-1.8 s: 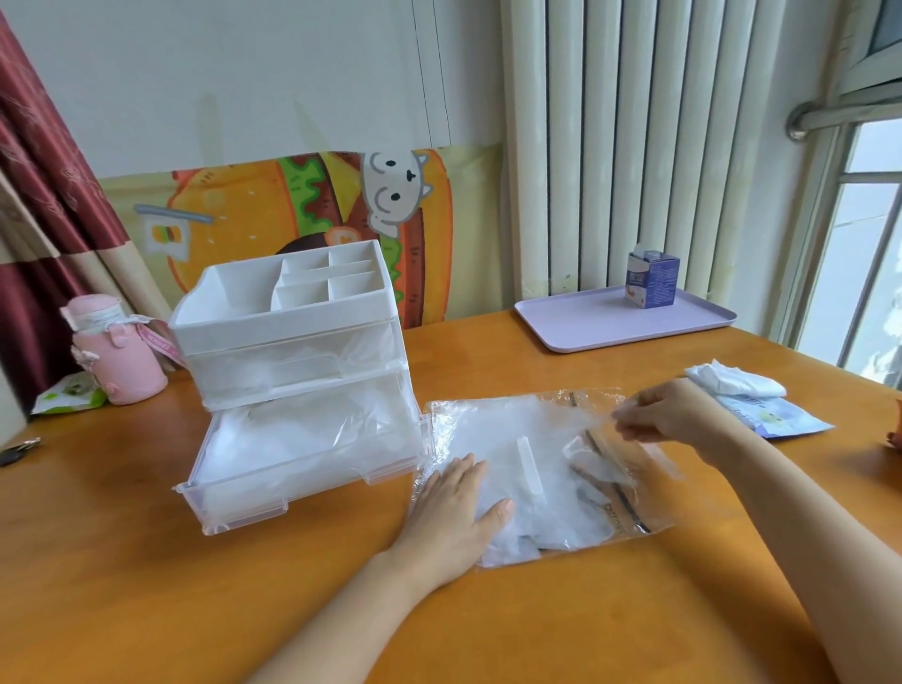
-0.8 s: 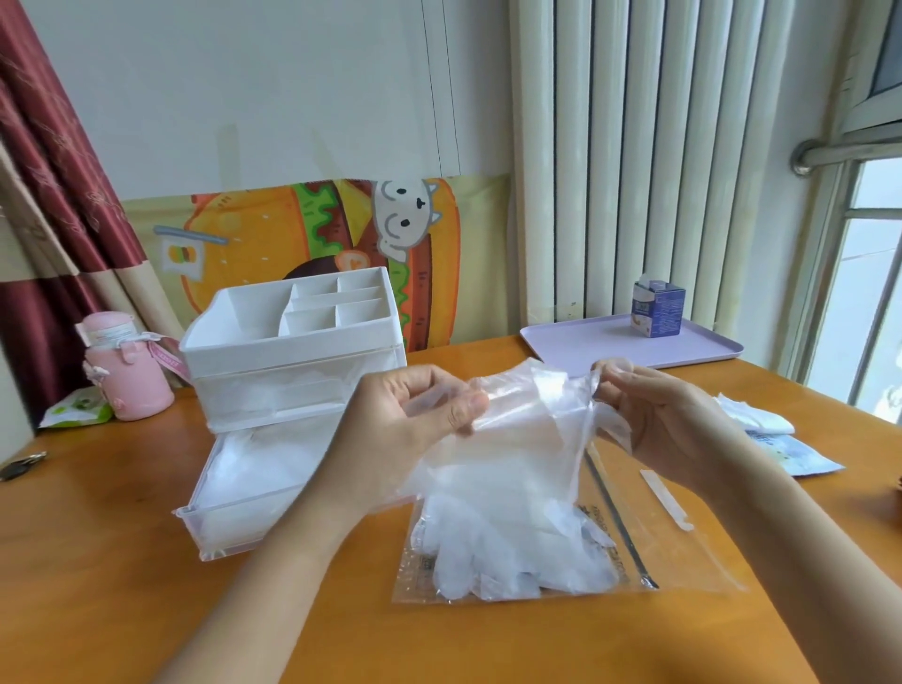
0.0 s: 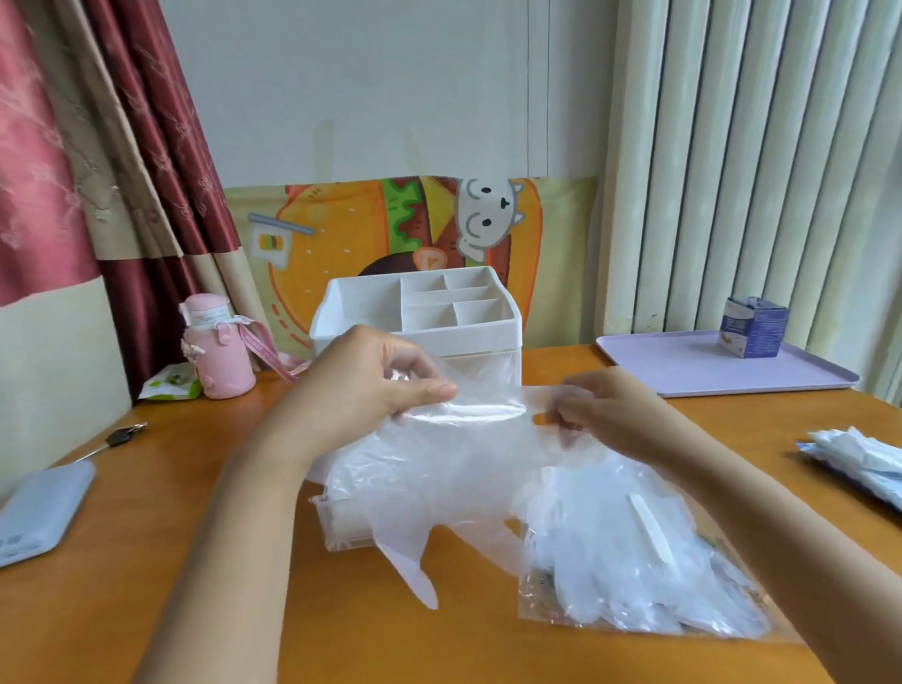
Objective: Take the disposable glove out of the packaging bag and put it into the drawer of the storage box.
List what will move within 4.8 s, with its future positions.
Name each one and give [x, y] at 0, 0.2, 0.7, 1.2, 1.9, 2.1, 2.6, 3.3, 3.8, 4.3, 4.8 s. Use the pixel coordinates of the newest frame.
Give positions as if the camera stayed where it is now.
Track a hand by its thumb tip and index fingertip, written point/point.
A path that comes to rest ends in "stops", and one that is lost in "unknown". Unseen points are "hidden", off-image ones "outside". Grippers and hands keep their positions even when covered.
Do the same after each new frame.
clear plastic packaging bag: [641, 543] [641, 543] [641, 543] [641, 543] [641, 543] [641, 543] [641, 543] [639, 537] [645, 537] [643, 543] [657, 530]
clear disposable glove: [448, 472] [439, 451] [450, 448] [427, 454] [429, 458] [434, 458] [461, 461] [412, 447] [398, 450] [379, 459] [379, 459]
left hand: [462, 383]/[445, 396] [437, 366]/[420, 383] [380, 389]/[364, 412] [376, 417]/[356, 416] [431, 473]/[407, 463] [431, 477]/[407, 465] [419, 457]/[409, 431] [586, 474]/[496, 489] [520, 490]/[528, 495] [589, 445]/[585, 438] [681, 561]/[615, 484]
right hand: [560, 405]/[549, 428] [511, 376]/[497, 391] [528, 306]/[526, 298] [434, 482]/[416, 427] [439, 469]/[423, 421] [458, 451]/[444, 423] [552, 384]/[523, 398] [691, 497]/[668, 485] [717, 509]/[707, 473] [705, 509]/[745, 524] [725, 495]/[712, 495]

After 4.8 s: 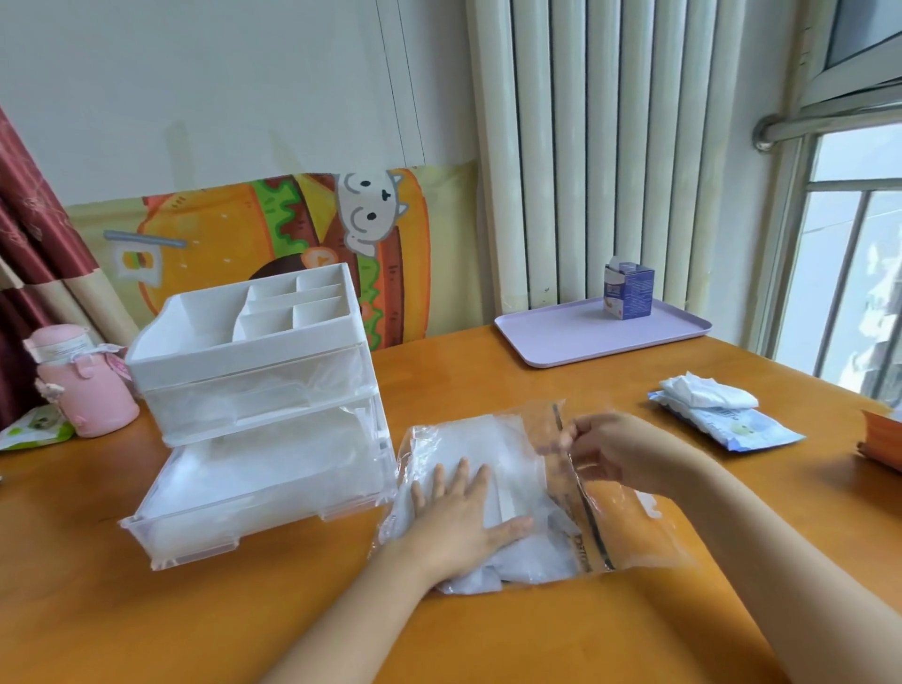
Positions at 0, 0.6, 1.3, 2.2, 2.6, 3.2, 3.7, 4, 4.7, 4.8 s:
clear plastic packaging bag: [514, 496] [508, 497] [510, 496] [491, 510] stops
clear disposable glove: hidden hidden [524, 485] [509, 479] [457, 446] [262, 436] [240, 458] [223, 469] [282, 463] [278, 463]
left hand: [531, 521]/[485, 459] [492, 476]/[467, 448] [483, 479]/[454, 452] [420, 321]/[498, 383] [421, 358]/[423, 373] [211, 417]/[186, 435] [216, 457]/[176, 458] [183, 416]/[186, 405] [296, 481]/[274, 465] [292, 480]/[268, 468]
right hand: [571, 454]/[557, 456] [575, 459]/[562, 457] [546, 445]/[554, 456] [556, 405]/[545, 406] [500, 423]/[459, 429] [343, 389]/[368, 393] [276, 460]/[272, 440] [266, 488]/[270, 447] [331, 465]/[334, 445] [317, 467]/[327, 460]

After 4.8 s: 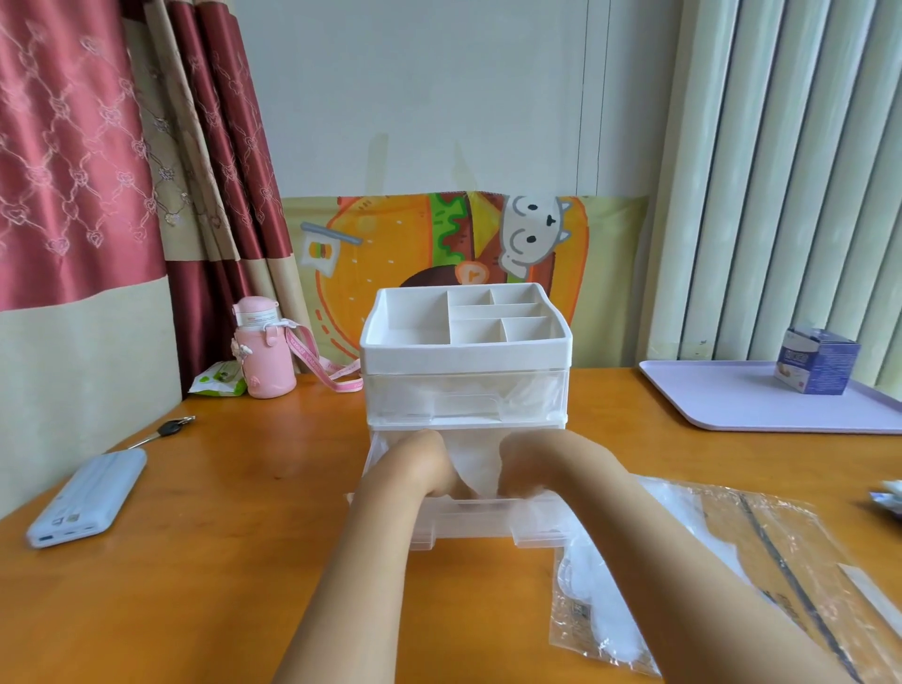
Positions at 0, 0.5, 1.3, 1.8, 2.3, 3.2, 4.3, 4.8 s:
clear plastic packaging bag: [712, 571] [712, 571] [702, 583] [698, 581] [746, 600] stops
clear disposable glove: [475, 472] [496, 480] [496, 480] [496, 480] hidden hidden hidden hidden
clear disposable glove: hidden hidden hidden hidden [893, 503] [683, 568] [449, 465] [466, 472]
left hand: [476, 491]/[445, 471] [452, 445]/[425, 451] [720, 612]/[688, 547] [709, 602]/[658, 529] [779, 579]/[688, 512] [700, 451]/[691, 452] [407, 432]/[379, 425] [458, 475]/[446, 468]
right hand: [504, 485]/[506, 479] [543, 429]/[514, 404] [848, 600]/[797, 577] [790, 598]/[796, 606] outside [789, 539]/[709, 510] [483, 484]/[471, 434] [459, 487]/[457, 443]

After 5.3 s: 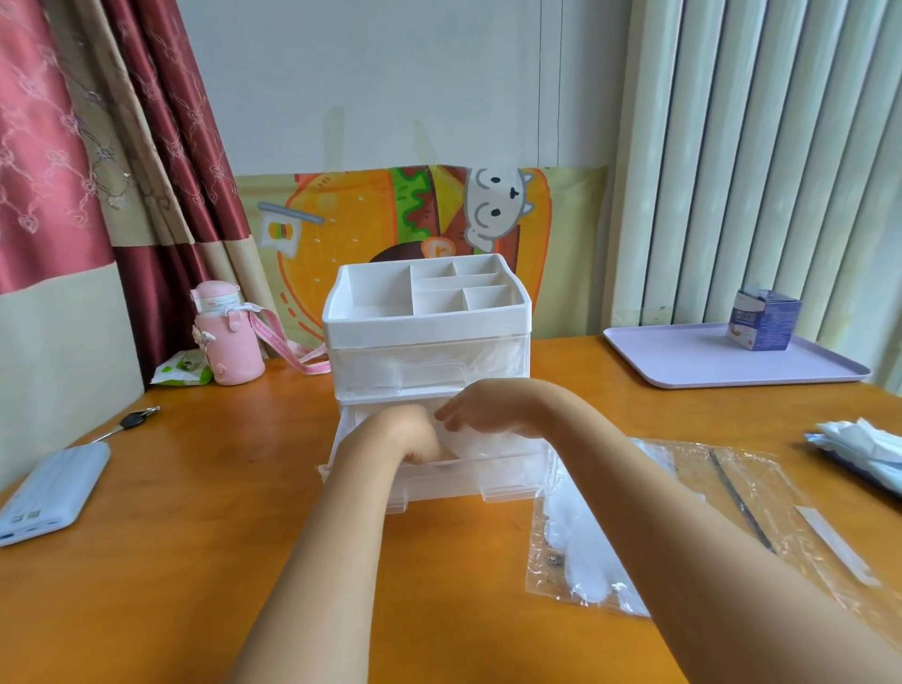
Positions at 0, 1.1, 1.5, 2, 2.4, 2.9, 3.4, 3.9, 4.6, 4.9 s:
clear plastic packaging bag: [684, 522] [674, 530] [667, 520] [667, 530] [675, 526] [686, 530] stops
clear disposable glove: [458, 448] [428, 444] [428, 444] hidden hidden hidden hidden hidden hidden hidden
clear disposable glove: hidden hidden hidden [707, 512] [743, 503] [796, 513] [721, 500] [486, 402] [419, 426] [414, 436]
left hand: [434, 450]/[428, 438] [650, 538]/[614, 483] [640, 531]/[608, 478] [639, 528]/[600, 476] [636, 529]/[600, 475] [699, 453]/[648, 404] [672, 424]/[658, 445] [425, 357]/[407, 377] [373, 410]/[342, 401] [349, 411]/[340, 397]
right hand: [449, 419]/[431, 410] [764, 520]/[736, 499] [707, 533]/[681, 485] [757, 491]/[761, 503] [780, 442]/[786, 446] [800, 423]/[778, 422] [740, 400]/[714, 417] [564, 364]/[589, 387] [459, 425]/[427, 407] [436, 456]/[424, 402]

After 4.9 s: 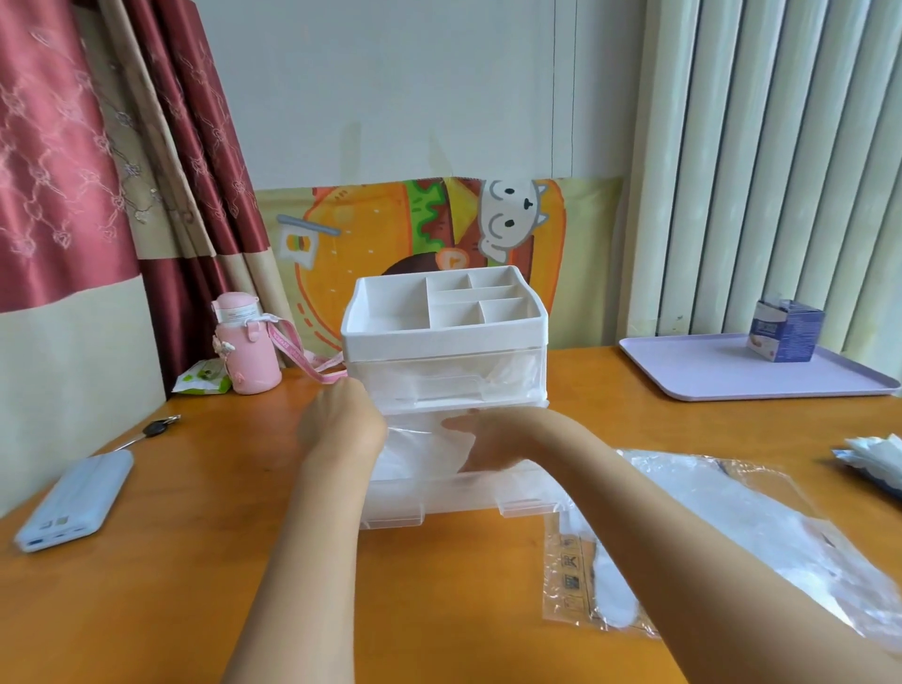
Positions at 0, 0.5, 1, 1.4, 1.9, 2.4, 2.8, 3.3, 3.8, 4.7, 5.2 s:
clear plastic packaging bag: [705, 536] [705, 536] [705, 536] [705, 536] [705, 536] [704, 546] [687, 550] [683, 551] [679, 549] [705, 551] [730, 579]
clear disposable glove: [430, 448] [445, 452] [453, 453] [460, 452] [446, 458] [446, 458] [446, 458] hidden hidden hidden hidden
clear disposable glove: hidden hidden hidden hidden hidden hidden hidden [747, 557] [745, 555] [890, 466] [775, 514]
left hand: [365, 423]/[356, 409] [419, 462]/[423, 443] [428, 467]/[426, 452] [442, 466]/[422, 441] [691, 437]/[666, 484] [695, 552]/[681, 530] [672, 562]/[652, 516] [668, 560]/[649, 514] [666, 556]/[645, 512] [720, 557]/[665, 505] [705, 444]/[712, 463]
right hand: [452, 469]/[440, 414] [444, 470]/[431, 425] [475, 452]/[464, 421] [486, 434]/[464, 421] [711, 381]/[730, 432] [875, 552]/[811, 516] [811, 578]/[819, 556] [825, 609]/[818, 574] [810, 561]/[814, 536] [892, 389]/[860, 376] [806, 394]/[774, 408]

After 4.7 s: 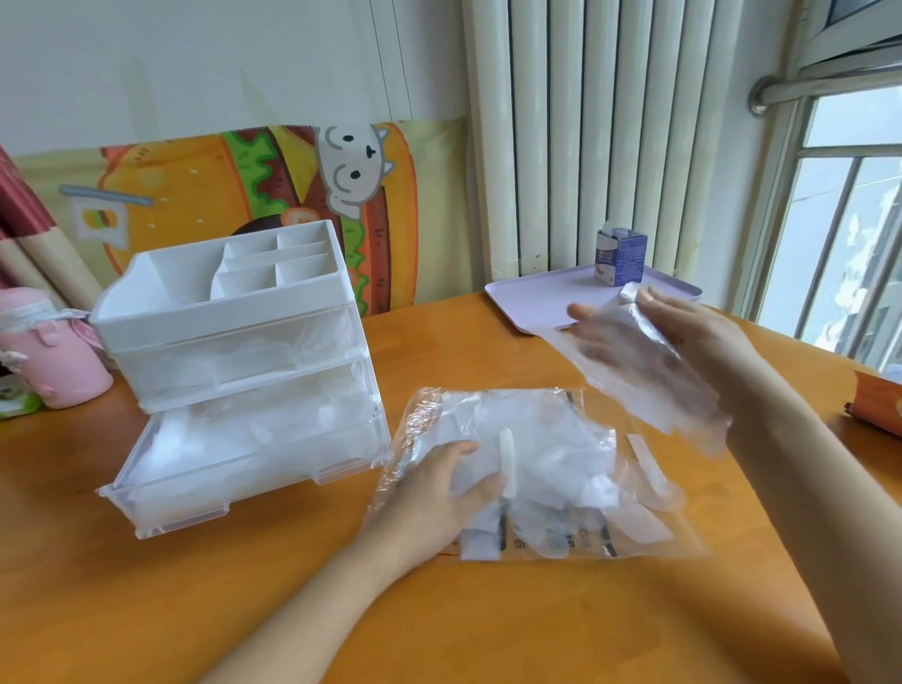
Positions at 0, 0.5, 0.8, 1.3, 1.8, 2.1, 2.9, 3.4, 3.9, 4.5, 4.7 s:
clear plastic packaging bag: [514, 472] [496, 471] stops
clear disposable glove: [637, 367] [524, 435] [361, 431] [231, 405] [190, 429] [190, 437] [231, 432] [242, 431] [213, 437] [246, 434] [246, 434]
left hand: [517, 476]/[487, 438] [464, 379]/[480, 395] [350, 331]/[350, 362] [186, 377]/[165, 389] [188, 399]/[166, 406] [174, 403]/[148, 396] [221, 446]/[230, 428] [245, 447]/[240, 445] [248, 447]/[255, 430] [237, 407]/[226, 412] [316, 333]/[310, 377]
right hand: [634, 298]/[615, 290] [561, 314]/[524, 333] [449, 403]/[432, 413] [368, 313]/[355, 314] [260, 429]/[243, 403] [249, 457]/[266, 405] [260, 462]/[266, 384] [290, 437]/[292, 395] [285, 406]/[289, 430] [315, 356]/[338, 370] [399, 314]/[439, 355]

